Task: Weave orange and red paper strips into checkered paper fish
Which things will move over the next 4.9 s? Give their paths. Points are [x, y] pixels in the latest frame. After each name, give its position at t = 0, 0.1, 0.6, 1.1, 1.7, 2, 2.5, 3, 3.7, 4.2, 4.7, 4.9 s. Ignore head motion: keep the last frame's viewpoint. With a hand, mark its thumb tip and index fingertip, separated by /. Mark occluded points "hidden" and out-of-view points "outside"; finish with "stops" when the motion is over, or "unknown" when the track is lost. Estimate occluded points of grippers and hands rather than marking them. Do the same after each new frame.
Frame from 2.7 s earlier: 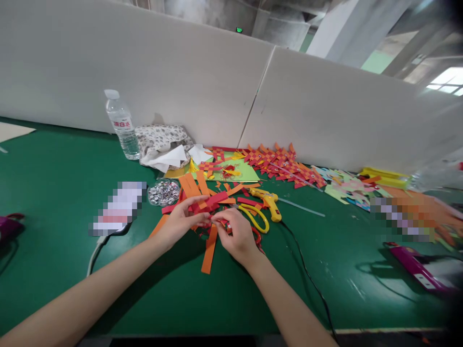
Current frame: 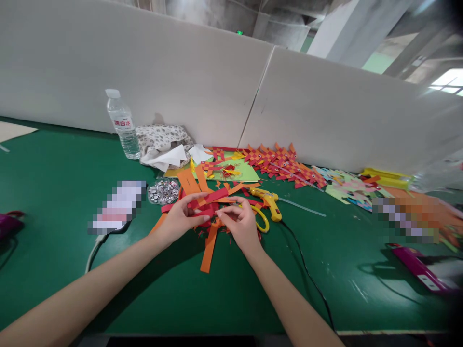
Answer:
woven orange and red paper strips: [199, 197] [199, 196] [200, 203] [197, 201] [190, 194] [195, 196] [196, 196] [202, 199] [206, 201] [206, 205] [209, 210] [210, 212]
red paper strip: [208, 209] [209, 209] [197, 228] [199, 231] [194, 219] [200, 217] [202, 218] [207, 226] [215, 222] [238, 196] [260, 187] [255, 182]
left hand: [210, 218]/[207, 195] [211, 217]/[207, 195] [207, 215]/[210, 202] [206, 217]/[207, 200] [204, 205]/[199, 191] [205, 207]/[202, 192] [207, 209]/[204, 193] [213, 220]/[213, 200] [214, 226]/[215, 204] [208, 216]/[211, 204] [211, 219]/[196, 184] [212, 222]/[200, 189]
right hand: [219, 211]/[229, 202] [219, 211]/[230, 201] [213, 225]/[209, 217] [212, 227]/[205, 224] [212, 229]/[203, 228] [214, 222]/[212, 218] [212, 219]/[214, 217] [216, 214]/[227, 215] [216, 217]/[220, 209] [251, 197]/[252, 198] [243, 202]/[253, 187] [239, 206]/[250, 186]

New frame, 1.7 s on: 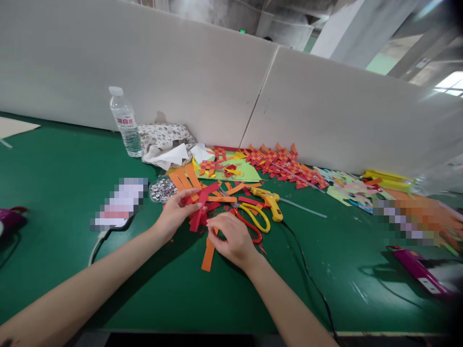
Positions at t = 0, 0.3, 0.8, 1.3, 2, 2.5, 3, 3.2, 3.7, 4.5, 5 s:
woven orange and red paper strips: [192, 193] [197, 195] [198, 195] [204, 199] [208, 200] [208, 204] [211, 209] [212, 211] [217, 219] [216, 225] [217, 226]
red paper strip: [196, 218] [202, 216] [204, 217] [208, 225] [217, 222] [240, 196] [262, 188] [258, 182] [231, 183] hidden hidden
left hand: [206, 205]/[201, 191] [207, 206]/[204, 192] [208, 208]/[206, 193] [215, 220]/[214, 199] [216, 225]/[217, 204] [209, 215]/[213, 204] [212, 218]/[198, 183] [213, 221]/[202, 188] [215, 234]/[215, 209] [216, 240]/[219, 212] [216, 241]/[218, 212]
right hand: [214, 228]/[205, 227] [216, 221]/[214, 217] [214, 219]/[215, 216] [218, 214]/[228, 214] [218, 216]/[222, 209] [253, 197]/[254, 198] [245, 202]/[255, 187] [241, 205]/[253, 186] [222, 214]/[226, 195] [226, 217]/[219, 205] [222, 211]/[225, 196]

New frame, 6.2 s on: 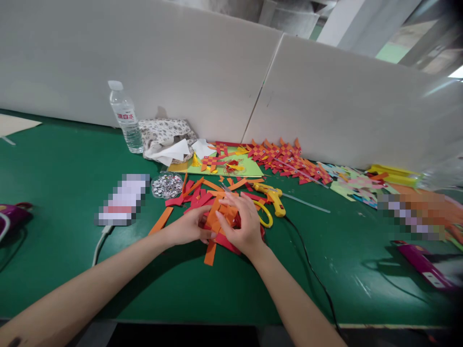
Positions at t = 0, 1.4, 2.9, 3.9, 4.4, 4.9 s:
woven orange and red paper strips: [219, 219] [212, 210] [209, 210] [188, 187] [192, 190] [194, 192]
left hand: [218, 235]/[222, 211] [213, 212]/[215, 203] [213, 214]/[214, 205] [195, 184]/[192, 180] [199, 187]/[195, 182] [203, 191]/[199, 186]
right hand: [221, 215]/[227, 192] [220, 222]/[217, 208] [223, 221]/[220, 221] [221, 204]/[209, 194] [218, 196]/[213, 189] [216, 206]/[214, 206]

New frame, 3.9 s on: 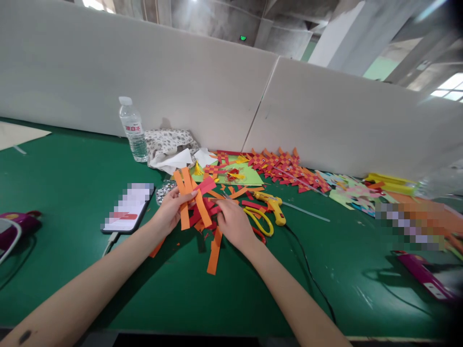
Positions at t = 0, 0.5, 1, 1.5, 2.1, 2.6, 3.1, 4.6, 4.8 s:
woven orange and red paper strips: [192, 196] [195, 199] [197, 201] [209, 221] [213, 234] [213, 245] [217, 236] [218, 224] [215, 215]
red paper strip: hidden hidden hidden [256, 195] [241, 208] [209, 210] [211, 222] [228, 216] [229, 213]
left hand: [199, 193]/[195, 189] [202, 196]/[198, 191] [206, 201]/[202, 195] [217, 220]/[216, 209] [222, 236]/[223, 223] [224, 246]/[223, 238] [219, 244]/[219, 235] [218, 218]/[211, 220] [214, 210]/[213, 212]
right hand: [222, 212]/[211, 202] [219, 205]/[214, 198] [218, 215]/[216, 214] [260, 196]/[257, 193] [244, 199]/[246, 206] [221, 221]/[211, 210] [216, 225]/[216, 228] [226, 214]/[225, 198] [230, 216]/[233, 192]

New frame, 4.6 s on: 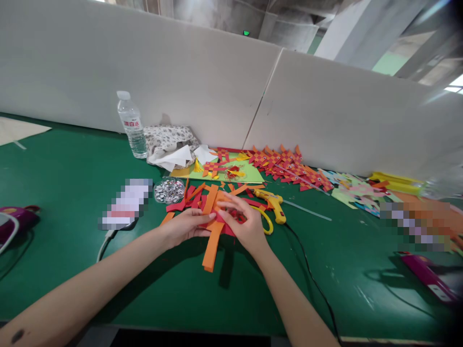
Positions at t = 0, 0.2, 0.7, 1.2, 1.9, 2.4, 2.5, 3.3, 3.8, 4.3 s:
woven orange and red paper strips: [216, 222] [213, 213] [219, 210] [223, 218] [226, 223] [227, 222] [229, 219] [215, 210] stops
red paper strip: [226, 214] [227, 211] [228, 227] [232, 240] [238, 238] [236, 239] [233, 240] [214, 202] [213, 200] [210, 205]
left hand: [216, 216]/[209, 218] [212, 207]/[211, 209] [219, 219]/[218, 221] [220, 227]/[221, 231] [212, 210]/[215, 216] [208, 202]/[221, 228] [208, 201]/[223, 226] [208, 210]/[206, 192] [210, 209]/[212, 202] [207, 207]/[209, 203]
right hand: [223, 212]/[223, 195] [228, 214]/[231, 189] [221, 211]/[228, 195] [215, 222]/[228, 188] [225, 209]/[233, 190] [226, 210]/[234, 194] [220, 218]/[227, 199] [225, 206]/[232, 195] [223, 210]/[226, 204] [229, 208]/[234, 199]

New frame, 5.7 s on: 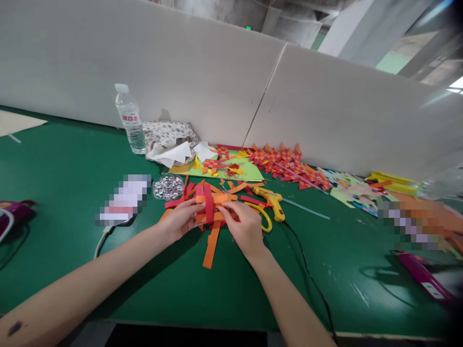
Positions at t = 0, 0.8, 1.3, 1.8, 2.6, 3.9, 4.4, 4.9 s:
right hand: [224, 208]/[220, 207] [221, 215]/[216, 199] [224, 212]/[224, 195] [221, 211]/[225, 193] [223, 210]/[225, 191] [216, 211]/[217, 212] [213, 216]/[211, 215] [213, 215]/[212, 213]

